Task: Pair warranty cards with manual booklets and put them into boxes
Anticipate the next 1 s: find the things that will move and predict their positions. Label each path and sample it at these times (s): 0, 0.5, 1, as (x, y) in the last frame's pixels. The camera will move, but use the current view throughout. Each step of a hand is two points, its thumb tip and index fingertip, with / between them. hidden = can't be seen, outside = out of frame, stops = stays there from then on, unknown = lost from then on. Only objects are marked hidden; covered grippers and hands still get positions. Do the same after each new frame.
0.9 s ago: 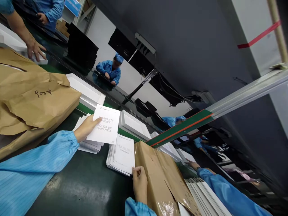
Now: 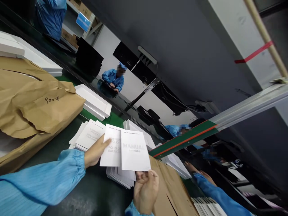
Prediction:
white warranty card: (112, 147) (104, 140) (135, 147)
white manual booklet: (135, 151) (122, 140) (166, 140)
left hand: (113, 139)/(114, 133) (112, 138)/(111, 130) (137, 156)/(134, 151)
right hand: (150, 170)/(150, 173) (130, 162)/(124, 154) (195, 166)/(187, 167)

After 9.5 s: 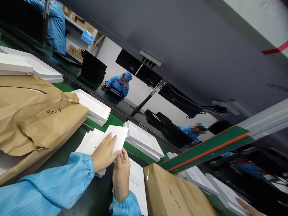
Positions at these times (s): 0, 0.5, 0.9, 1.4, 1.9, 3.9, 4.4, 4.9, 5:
white warranty card: (115, 139) (105, 143) (106, 133) (115, 138) (119, 155) (105, 114) (101, 113) stops
white manual booklet: (136, 185) (136, 185) (136, 185) (135, 181) hidden (131, 144) (117, 121) (118, 123) (119, 124)
left hand: (118, 150)/(116, 135) (114, 147)/(109, 150) (105, 125)/(103, 130) (110, 128)/(113, 129) (116, 142)/(118, 137) (97, 112)/(97, 109) (95, 125)/(98, 125) stops
right hand: (119, 152)/(121, 144) (106, 158)/(113, 145) (127, 161)/(125, 151) (130, 198)/(129, 192) unknown

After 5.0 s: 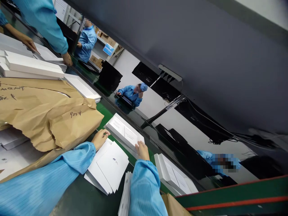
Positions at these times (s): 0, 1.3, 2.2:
white manual booklet: (131, 137) (149, 153) (149, 153)
white warranty card: (113, 165) (119, 143) (127, 157)
white manual booklet: hidden (140, 208) (139, 155)
left hand: (107, 135)/(110, 136) (117, 144)/(116, 147) (126, 153)/(127, 148)
right hand: (138, 140)/(138, 138) outside/(140, 207) (144, 175)/(142, 163)

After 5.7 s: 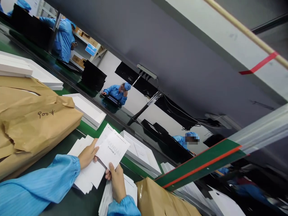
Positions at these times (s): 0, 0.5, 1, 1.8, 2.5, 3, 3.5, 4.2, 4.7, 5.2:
white warranty card: (105, 138) (104, 139) (103, 141) (103, 141) (105, 136) (100, 125) (95, 115) (100, 120) stops
white manual booklet: (113, 150) (114, 150) (113, 150) (113, 151) (119, 151) (119, 151) (117, 150) (112, 126) (113, 130) (113, 130)
white warranty card: hidden hidden hidden hidden hidden (91, 164) (91, 164) (91, 164) (92, 161) (91, 149)
left hand: (100, 147)/(102, 141) (100, 146)/(101, 141) (99, 146)/(101, 142) (100, 146)/(102, 142) (99, 141)/(99, 140) unknown
right hand: (110, 166)/(110, 167) (108, 167)/(110, 165) (109, 167)/(112, 164) (111, 162)/(109, 165) (116, 163)/(112, 164) (117, 161)/(113, 162) (118, 158)/(119, 158) (118, 130)/(118, 130) (107, 166)/(114, 156) (111, 163)/(112, 153)

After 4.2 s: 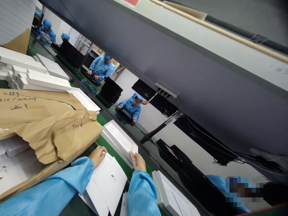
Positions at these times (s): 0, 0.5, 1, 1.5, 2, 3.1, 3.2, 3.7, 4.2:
white manual booklet: (129, 145) (131, 151) (131, 151) (131, 151) (131, 151) hidden hidden hidden hidden
white warranty card: (111, 182) (111, 183) (112, 170) (131, 162) (124, 172) (124, 158) (123, 156) (126, 160) (126, 164)
white manual booklet: outside outside outside outside outside (130, 178) (128, 176) (135, 176) (134, 176)
left hand: (104, 153)/(107, 154) (110, 170)/(112, 166) (112, 186)/(116, 174) (120, 160)/(120, 160) (116, 172)/(118, 166) (118, 172)/(118, 161) (118, 170)/(118, 160) (122, 170)/(123, 162) (123, 175)/(122, 164)
right hand: (135, 150)/(134, 150) (123, 193)/(130, 182) (129, 190)/(130, 178) outside outside (121, 191)/(125, 178) (131, 190)/(141, 182) (137, 191)/(137, 185) (137, 193)/(135, 188)

